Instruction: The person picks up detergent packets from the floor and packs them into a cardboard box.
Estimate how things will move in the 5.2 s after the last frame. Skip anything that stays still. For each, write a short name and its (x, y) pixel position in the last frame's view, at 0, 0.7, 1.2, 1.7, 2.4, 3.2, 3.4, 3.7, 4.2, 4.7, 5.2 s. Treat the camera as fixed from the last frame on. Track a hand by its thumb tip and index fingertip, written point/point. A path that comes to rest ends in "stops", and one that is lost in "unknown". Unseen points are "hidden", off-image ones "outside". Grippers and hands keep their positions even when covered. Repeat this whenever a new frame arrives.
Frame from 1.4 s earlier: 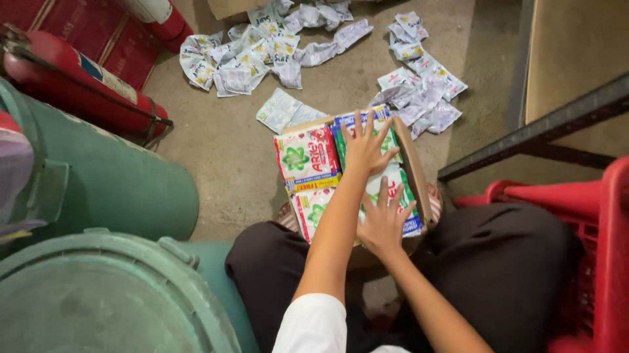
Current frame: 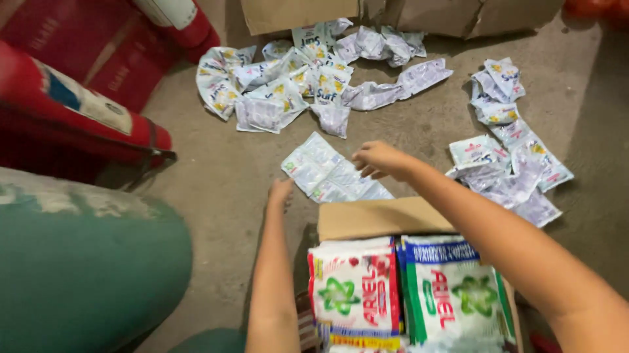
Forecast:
strip of green and white Ariel detergent packets: (329, 175) (326, 172) (526, 121) outside outside outside outside outside outside (561, 344) (489, 306)
left hand: (292, 179)/(288, 183) (307, 159)/(305, 162) (461, 159)/(462, 151) outside (490, 340)/(549, 341) outside/(524, 329) (520, 350)/(507, 316) outside/(539, 342) outside/(507, 315) (505, 335)/(473, 277) (477, 312)/(440, 254)
right hand: (357, 157)/(356, 162) (357, 159)/(359, 170) (546, 76)/(442, 103) outside outside/(567, 295) (588, 314)/(555, 282) (583, 311)/(518, 293) (618, 324)/(530, 312) outside/(555, 304) (616, 314)/(545, 285) (524, 279)/(512, 266)

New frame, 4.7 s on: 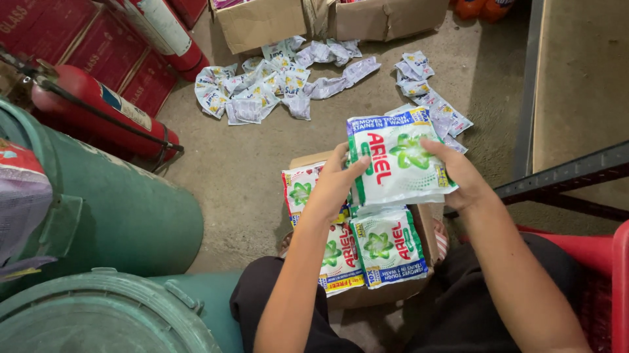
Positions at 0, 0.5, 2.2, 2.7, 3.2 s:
strip of green and white Ariel detergent packets: (398, 159) (384, 173) (373, 187) stops
left hand: (367, 157)/(358, 143) (373, 172)/(351, 146) unknown
right hand: (425, 139)/(403, 144) (407, 156)/(408, 157) unknown

